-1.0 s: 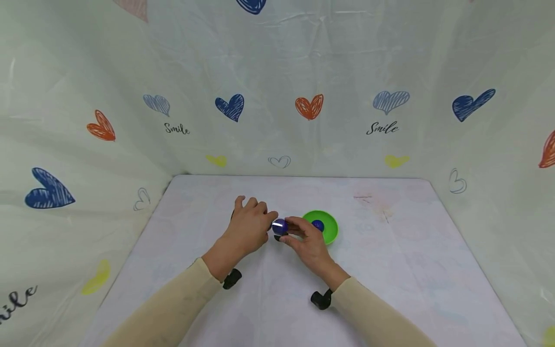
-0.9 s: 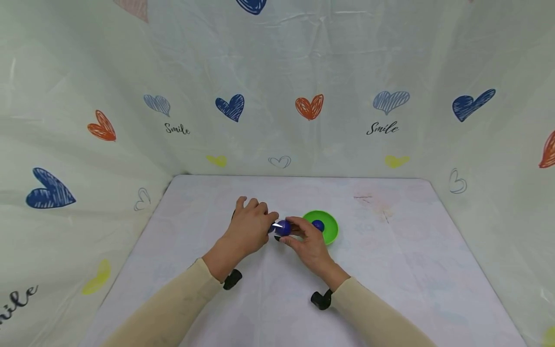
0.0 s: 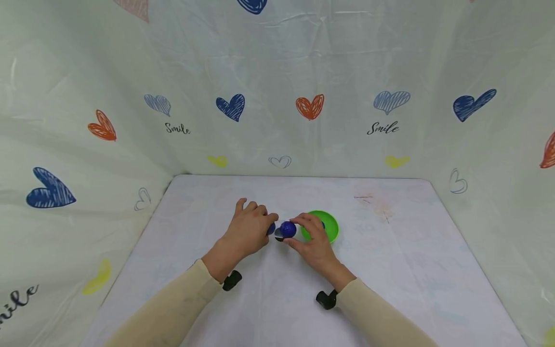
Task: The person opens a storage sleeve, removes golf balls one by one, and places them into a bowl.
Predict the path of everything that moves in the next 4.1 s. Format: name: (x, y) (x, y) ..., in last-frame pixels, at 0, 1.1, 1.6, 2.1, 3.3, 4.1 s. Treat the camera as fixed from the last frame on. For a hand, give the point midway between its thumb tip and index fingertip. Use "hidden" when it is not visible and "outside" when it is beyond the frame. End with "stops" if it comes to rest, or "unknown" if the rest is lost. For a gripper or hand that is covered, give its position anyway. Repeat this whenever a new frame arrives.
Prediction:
blue golf ball: (288, 229) (299, 225) (314, 222) (320, 223) (312, 227) (313, 229)
right hand: (284, 234) (297, 229) (314, 227) (320, 227) (311, 231) (312, 225)

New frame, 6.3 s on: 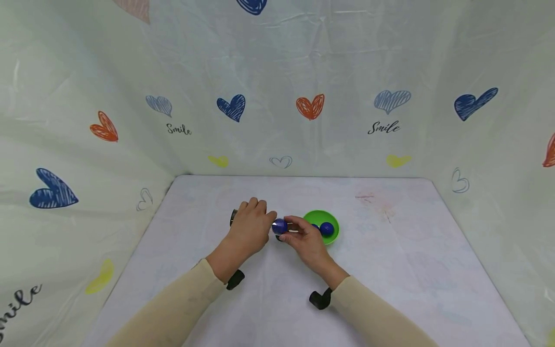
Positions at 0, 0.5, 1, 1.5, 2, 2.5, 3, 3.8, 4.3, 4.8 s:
blue golf ball: (279, 227) (283, 229) (288, 229) (290, 229) (294, 228) (310, 220) (323, 217) (319, 216) (319, 217) (314, 221)
right hand: (279, 230) (279, 233) (283, 234) (286, 234) (290, 232) (307, 224) (320, 220) (317, 219) stops

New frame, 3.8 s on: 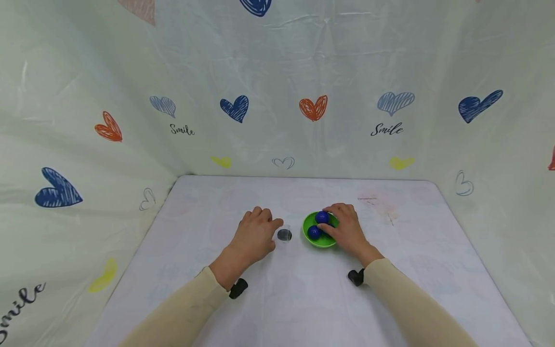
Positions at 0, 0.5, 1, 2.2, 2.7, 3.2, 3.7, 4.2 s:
clear plastic tube sleeve: (265, 230) (264, 230) (263, 230) (263, 225) (263, 223) (258, 221) (254, 222) (251, 223)
left hand: (273, 234) (272, 234) (271, 234) (269, 224) (266, 223) (261, 219) (254, 222) (249, 221)
right hand: (319, 220) (319, 220) (319, 218) (317, 216) (318, 217) (326, 219) (337, 220) (351, 224)

